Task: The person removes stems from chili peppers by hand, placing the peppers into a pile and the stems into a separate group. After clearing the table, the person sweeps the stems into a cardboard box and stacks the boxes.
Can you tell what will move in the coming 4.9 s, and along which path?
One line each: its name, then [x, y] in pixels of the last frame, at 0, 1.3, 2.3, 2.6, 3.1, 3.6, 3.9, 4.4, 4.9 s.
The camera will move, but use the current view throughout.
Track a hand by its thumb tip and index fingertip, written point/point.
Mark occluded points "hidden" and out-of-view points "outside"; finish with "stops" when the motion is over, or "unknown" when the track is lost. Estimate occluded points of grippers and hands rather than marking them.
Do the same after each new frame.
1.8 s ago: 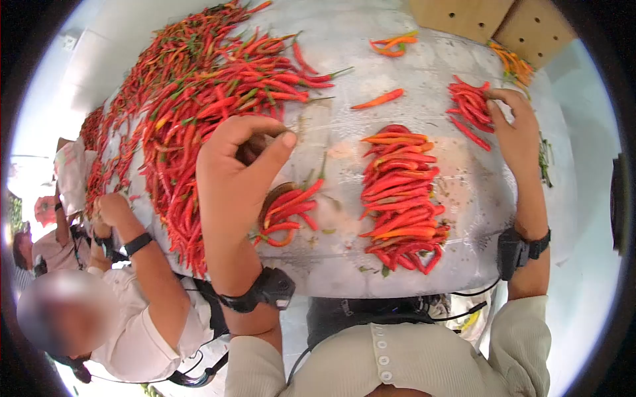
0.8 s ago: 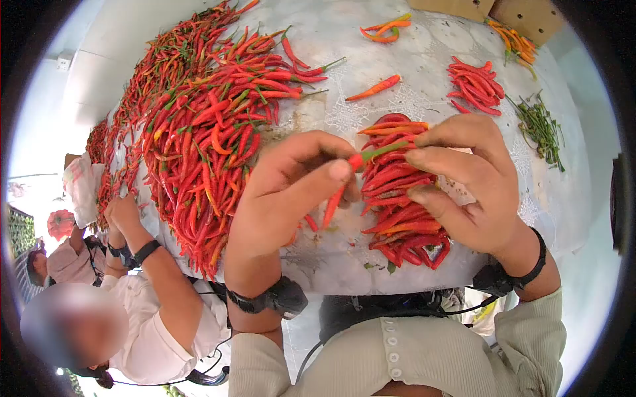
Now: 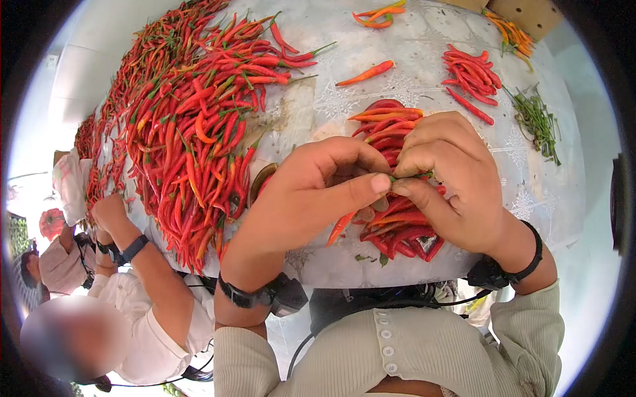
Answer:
orange-red chili: [345, 220] [393, 191] [469, 59] stops
red chili with yellow tip: [278, 187] [278, 187] [278, 187] [275, 175] [290, 156] [368, 222] [371, 183] [367, 199] [366, 209]
green chili stem: [304, 151] [304, 151] [304, 151] [287, 160] [301, 139] [403, 185] [420, 181] [419, 192] [419, 192]
left hand: [386, 183]/[387, 170] [394, 183]/[378, 147] [259, 162]/[247, 151] [272, 182]/[262, 166] [291, 164]/[282, 145] [381, 201]/[387, 183] [389, 195]/[381, 160] [380, 205]/[381, 177] [383, 211]/[390, 186]
right hand: [399, 187]/[409, 175] [496, 97]/[493, 76] [494, 65]/[497, 59] [493, 68]/[496, 59] [492, 69]/[497, 59] [408, 197]/[408, 169] [423, 180]/[426, 169] [413, 194]/[420, 180] [417, 200]/[420, 192]

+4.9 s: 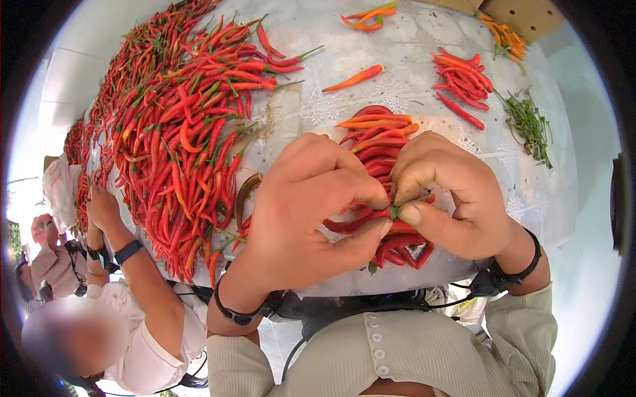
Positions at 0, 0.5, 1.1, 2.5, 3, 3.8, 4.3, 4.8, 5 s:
red chili with yellow tip: [353, 223] [344, 219] [318, 171] [371, 112] [367, 100] stops
plump red chili: hidden hidden hidden hidden [361, 172] [377, 205] [383, 209] [372, 205] [347, 176]
green chili stem: [407, 204] [446, 171] hidden hidden hidden hidden hidden hidden hidden
green chili stem: hidden hidden hidden hidden [389, 168] [398, 184] [403, 194] [407, 196] [486, 113]
left hand: [371, 224]/[377, 200] [371, 233]/[366, 203] [303, 141]/[319, 121] [231, 144]/[225, 135] [356, 179]/[352, 159] [371, 196]/[371, 180] [375, 203]/[378, 187] [377, 210]/[380, 190] [361, 189]/[355, 166]
right hand: [405, 214]/[408, 205] [451, 174]/[439, 159] [530, 93]/[533, 87] [407, 116]/[401, 107] [394, 183]/[397, 142] [401, 189]/[402, 166] [420, 208]/[410, 175] [423, 192]/[421, 177] [489, 119]/[485, 102]

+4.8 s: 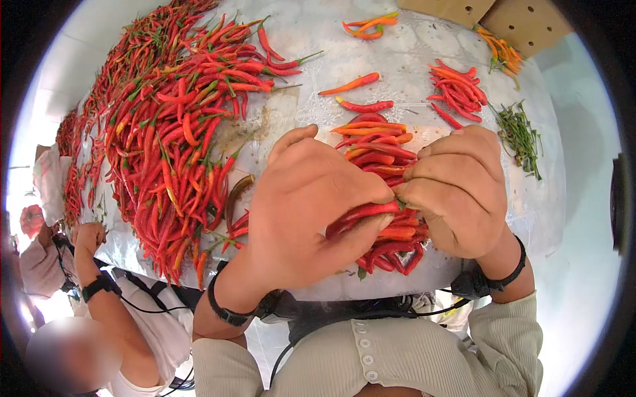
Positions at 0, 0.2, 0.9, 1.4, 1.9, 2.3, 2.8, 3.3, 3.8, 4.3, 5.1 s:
plump red chili: [365, 211] [342, 182] [363, 194] [378, 159] [378, 125] [384, 100] stops
dark green-brown chili: [235, 196] [235, 196] [235, 196] [235, 196] [235, 196] [235, 196] [246, 198] [327, 177] [373, 158] [400, 169] [461, 69]
green chili stem: [401, 203] [481, 126] hidden hidden hidden hidden hidden hidden hidden hidden hidden
left hand: [370, 216]/[375, 196] [356, 195]/[352, 172] [370, 201]/[373, 183] [352, 185]/[344, 153] [234, 162]/[225, 154] [231, 181]/[227, 172] [243, 204]/[238, 192] [327, 179]/[326, 156] [344, 187]/[327, 148] [342, 184]/[329, 167] [264, 196]/[255, 163]
right hand: [416, 200]/[416, 186] [483, 132]/[481, 116] [390, 205]/[395, 173] [408, 168]/[412, 149] [410, 132]/[412, 123] [412, 128]/[408, 117] [415, 130]/[403, 116] [405, 169]/[410, 137] [411, 173]/[415, 144] [428, 155]/[432, 128] [486, 93]/[489, 85]

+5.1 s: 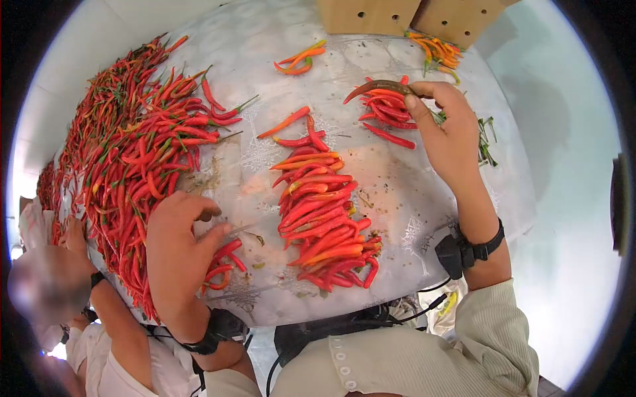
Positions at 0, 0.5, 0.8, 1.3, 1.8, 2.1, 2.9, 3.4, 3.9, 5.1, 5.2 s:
dark green-brown chili: [379, 85] [392, 80] [395, 82] [394, 77] [313, 128] [310, 139] [372, 71] [386, 83] stops
long deep-red chili: [227, 249] [227, 249] [231, 258] [230, 214] [245, 213] [250, 208] [259, 210] [261, 215] [300, 226] [312, 149] [314, 146]
left hand: [222, 237]/[209, 210] [221, 265]/[208, 239] [226, 267]/[220, 249] [230, 224]/[219, 205] [250, 219]/[238, 204] [252, 215]/[241, 199] [265, 218]/[252, 201] [269, 222]/[251, 194] [291, 231]/[276, 200] [181, 201]/[173, 188] [187, 224]/[176, 208]
right hand: [409, 101]/[414, 91] [421, 93]/[425, 88] [418, 92]/[422, 88] [420, 88]/[425, 84] [340, 132]/[343, 120] [339, 144]/[342, 133] [403, 92]/[407, 84] [419, 89]/[419, 81] [318, 239]/[307, 208] [341, 145]/[341, 141] [341, 143]/[341, 139]

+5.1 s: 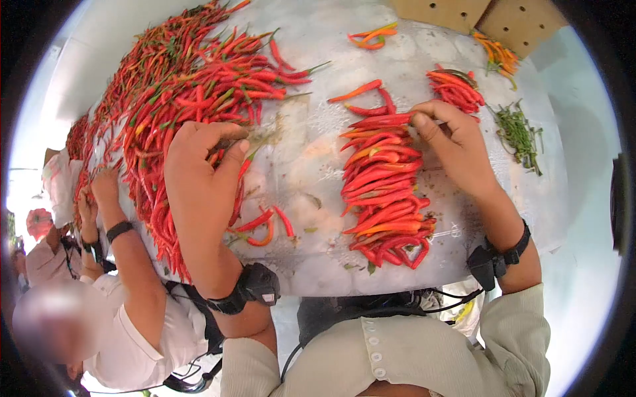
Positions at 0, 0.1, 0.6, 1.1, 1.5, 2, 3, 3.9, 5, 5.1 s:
bright red chili: [253, 222] [253, 222] [261, 216] [315, 180] [371, 178] [390, 139] [454, 80] hidden hidden hidden
small red chili: [284, 221] [284, 221] [284, 221] [284, 221] [284, 221] [284, 221] [299, 209] [338, 188] [375, 172] [381, 143]
left hand: [243, 148]/[236, 133] [244, 174]/[236, 155] [263, 225]/[258, 207] [291, 181]/[283, 146] [342, 180]/[338, 150] [331, 168]/[320, 148] [286, 215]/[286, 200] [323, 196]/[333, 174] [364, 188]/[358, 161] [357, 173]/[348, 143]
right hand: [414, 121]/[412, 118] [414, 119]/[412, 117] [412, 124]/[413, 115] [422, 126]/[419, 108] [396, 212]/[404, 178] [421, 158]/[426, 142] [482, 85]/[486, 81] [450, 110]/[452, 94] [397, 179]/[399, 159] [405, 156]/[410, 136]

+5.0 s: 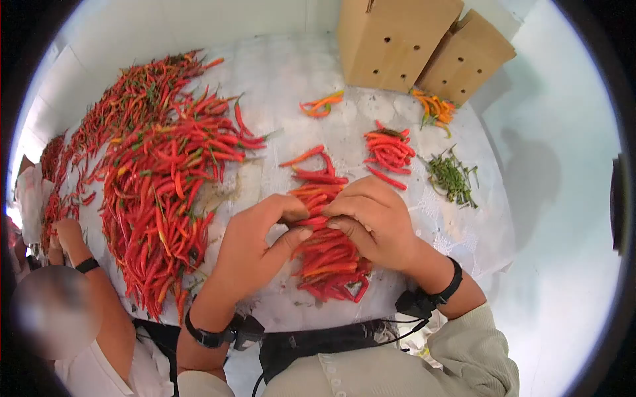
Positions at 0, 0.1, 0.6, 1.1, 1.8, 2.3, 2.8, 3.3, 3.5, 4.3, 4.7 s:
small red chili: [313, 222] [318, 200] hidden hidden hidden hidden hidden hidden hidden hidden hidden
cardboard box of green scraps: [463, 62] [463, 62] [463, 62] [463, 49] [475, 48] [469, 59] [467, 64] [465, 63] [461, 66] [496, 78] [489, 81]
left hand: [304, 234]/[299, 214] [299, 223]/[292, 200] [291, 212]/[282, 199] [282, 214]/[271, 195] [276, 210]/[267, 202] [275, 206]/[265, 200] [275, 207]/[268, 199] [405, 2]/outside outside [386, 58]/[396, 50] [384, 98]/[394, 88]
right hand: [331, 227]/[330, 211] [337, 208]/[340, 193] [410, 128]/[417, 104] [480, 55]/[483, 31] [477, 98]/[481, 67] [473, 123]/[473, 100] [469, 134]/[470, 109] [467, 131]/[468, 107] [466, 134]/[467, 110] [495, 131]/[493, 102] [483, 136]/[480, 107]

